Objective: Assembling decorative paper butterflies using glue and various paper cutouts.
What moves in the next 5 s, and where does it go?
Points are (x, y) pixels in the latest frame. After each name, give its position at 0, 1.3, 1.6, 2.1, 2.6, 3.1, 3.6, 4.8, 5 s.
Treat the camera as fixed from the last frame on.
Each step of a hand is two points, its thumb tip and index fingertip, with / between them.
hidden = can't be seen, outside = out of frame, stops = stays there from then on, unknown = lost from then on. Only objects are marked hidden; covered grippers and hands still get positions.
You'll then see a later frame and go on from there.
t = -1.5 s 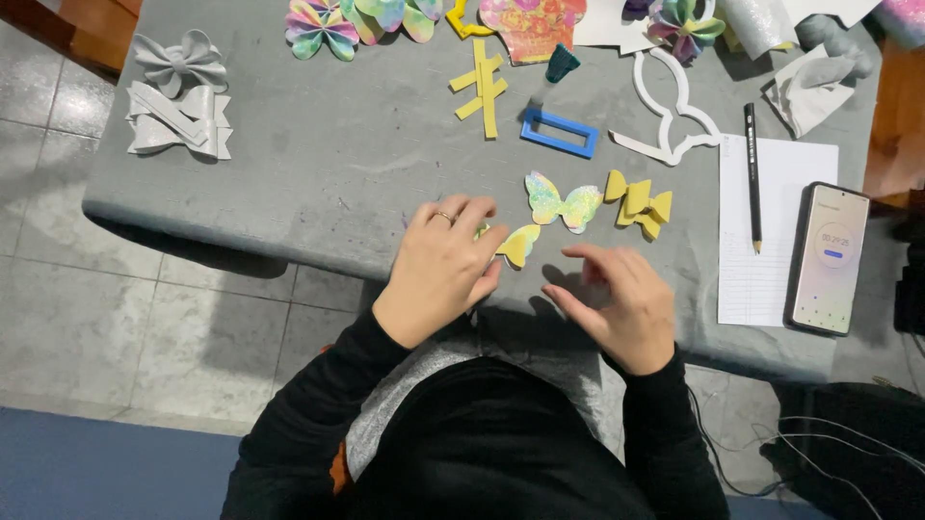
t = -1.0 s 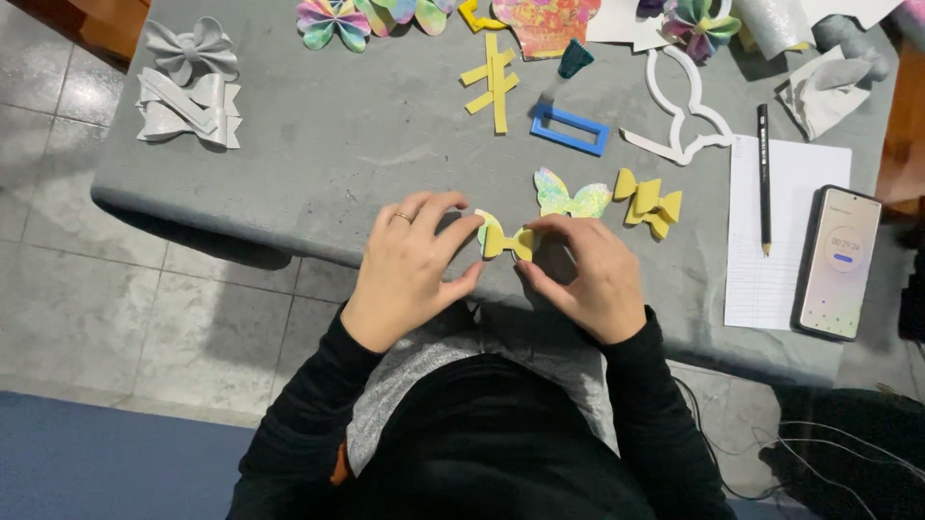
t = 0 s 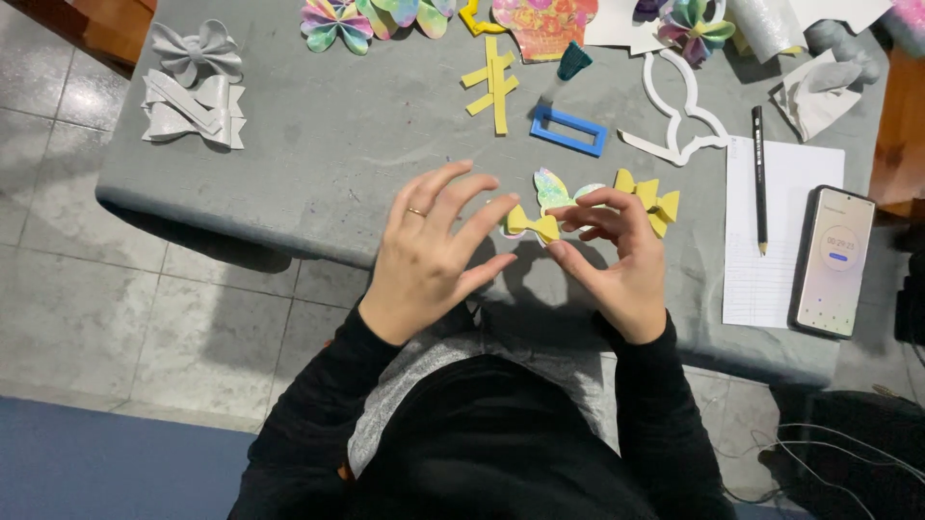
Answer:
paper butterfly with yellow bow: (532, 225) (544, 289) (548, 309) (552, 332) (549, 332) (540, 305) (525, 299) stops
left hand: (513, 250)/(515, 199) (538, 286)/(543, 274) (539, 310)/(545, 294) (532, 333)/(546, 322) (528, 331)/(544, 322) (526, 306)/(535, 291) (515, 303)/(520, 291) stops
right hand: (546, 244)/(583, 204) (543, 294)/(548, 277) (553, 315)/(556, 300) (564, 355)/(556, 321) (553, 344)/(553, 318) (549, 310)/(546, 291) (535, 293)/(531, 288) (538, 304)/(534, 293) (538, 301)/(535, 295)

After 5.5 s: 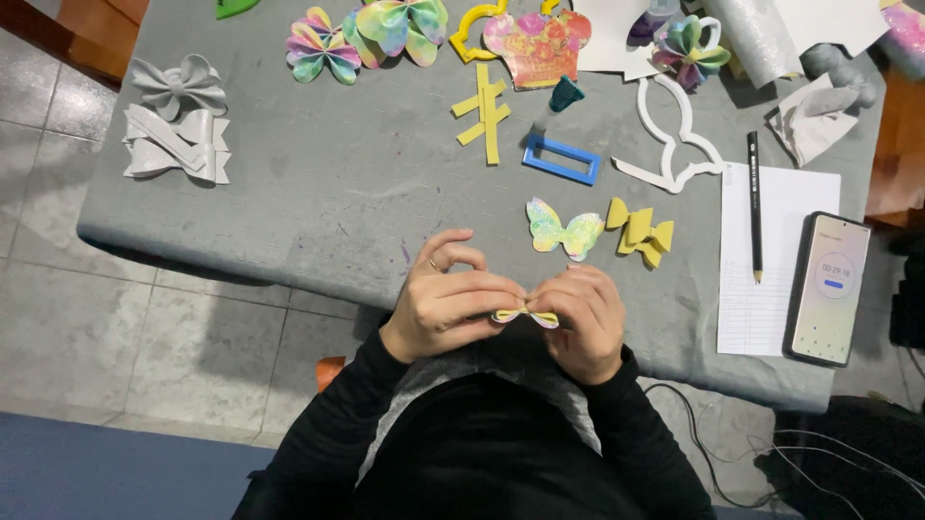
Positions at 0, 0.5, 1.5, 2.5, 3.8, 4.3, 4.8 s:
right hand: (534, 318)/(531, 304) (533, 311)/(531, 302) (535, 306)/(530, 303) (536, 311)/(530, 301) (539, 311)/(532, 300) (543, 296)/(532, 297) (537, 296)/(531, 297)

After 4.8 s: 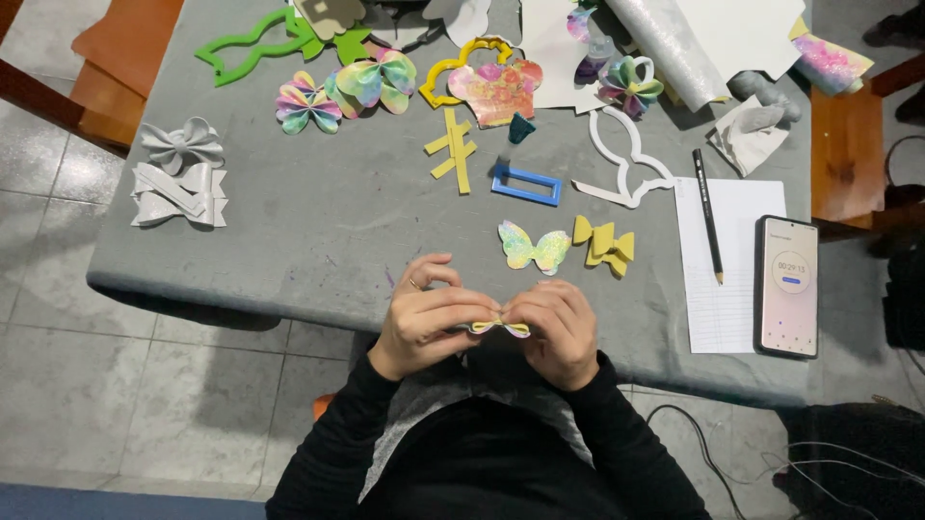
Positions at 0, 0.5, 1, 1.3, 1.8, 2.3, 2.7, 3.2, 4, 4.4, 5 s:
paper butterfly with yellow bow: (499, 326) (504, 327) (505, 324) (503, 324) (494, 322) (502, 321) (339, 246) (289, 239) stops
pastel butterfly cutout: (533, 251) (533, 251) (533, 251) (533, 251) (533, 251) (533, 251) (533, 251) (528, 249) (494, 293) stops
teal glue tube: (519, 131) (519, 131) (519, 131) (519, 131) (519, 131) (519, 131) (519, 131) (519, 131) (519, 131) (514, 130) (637, 194)
left hand: (490, 333)/(494, 319) (492, 333)/(497, 316) (505, 322)/(508, 305) (506, 321)/(507, 294) (507, 319)/(510, 295) (507, 316)/(509, 308) (343, 239)/(340, 240) (261, 231)/(231, 228) (513, 181)/(491, 136) (518, 142)/(504, 139) (523, 151)/(508, 127)
right hand: (508, 314)/(503, 316) (514, 311)/(507, 314) (521, 310)/(522, 309) (517, 309)/(523, 307) (527, 313)/(523, 312) (522, 340)/(514, 331) (567, 261)/(571, 248) (542, 260)/(557, 216) (540, 182)/(551, 153) (513, 112)/(523, 112) (654, 195)/(647, 175)

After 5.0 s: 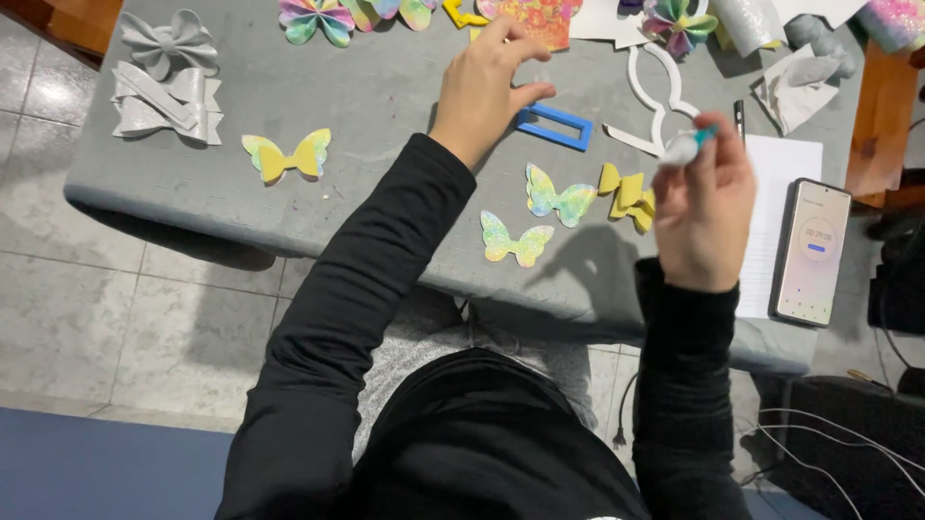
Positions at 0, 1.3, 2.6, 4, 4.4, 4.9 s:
teal glue tube: (691, 143) (565, 232) (553, 227) stops
left hand: (553, 90)/(541, 59) (530, 296)/(532, 258) stops
right hand: (705, 146)/(698, 124) (561, 230)/(568, 229) (546, 224)/(555, 226) (546, 224)/(556, 229) (548, 223)/(558, 226) (554, 221)/(564, 224)

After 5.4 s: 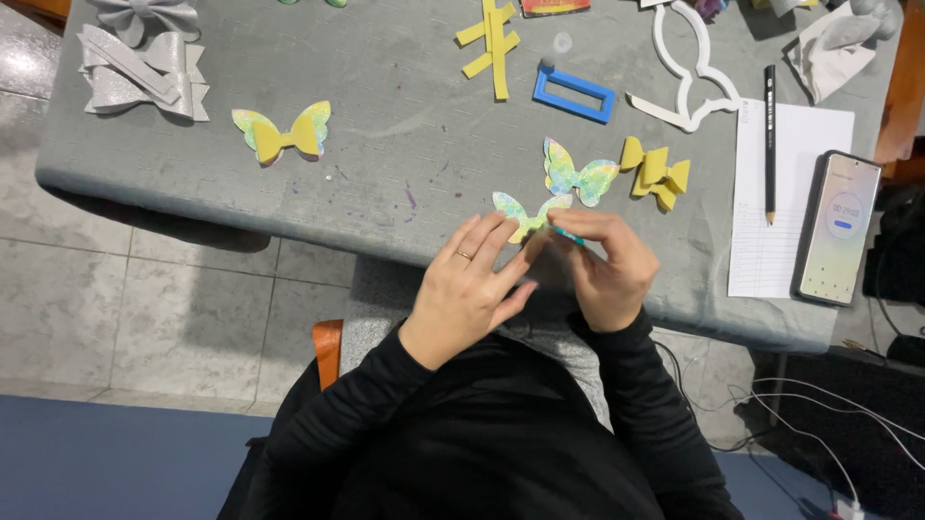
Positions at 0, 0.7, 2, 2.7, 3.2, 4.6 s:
teal glue tube: (568, 235) (601, 10) (586, 35) stops
small yellow bow: (666, 173) (666, 173) (666, 173) (666, 173) (671, 171) (529, 230)
left hand: (537, 281)/(531, 249) (531, 279)/(539, 240) (533, 277)/(541, 241) (503, 309)/(485, 307) (509, 287)/(498, 276) (511, 245)/(518, 231)
right hand: (545, 225)/(555, 226) (607, 12)/(606, 0) (605, 44)/outside (664, 183)/(687, 148) (667, 190)/(690, 159) (546, 250)/(544, 234)

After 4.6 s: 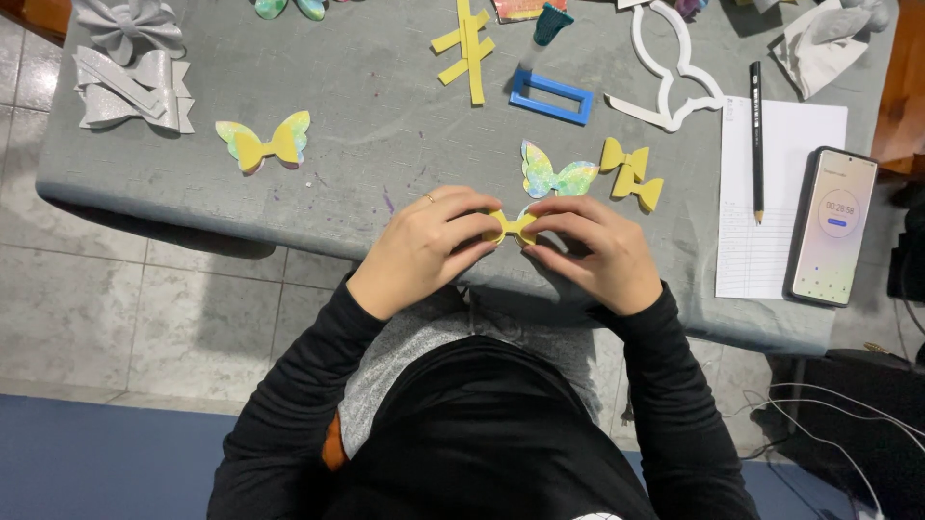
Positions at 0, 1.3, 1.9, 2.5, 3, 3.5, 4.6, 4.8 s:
left hand: (494, 242)/(500, 228) (497, 251)/(504, 230) (505, 291)/(507, 237) (492, 302)/(514, 241) (474, 271)/(511, 239) (480, 298)/(510, 240) stops
right hand: (529, 246)/(527, 230) (530, 238)/(521, 232) (513, 279)/(519, 238) (526, 303)/(522, 239) (523, 298)/(521, 241) stops

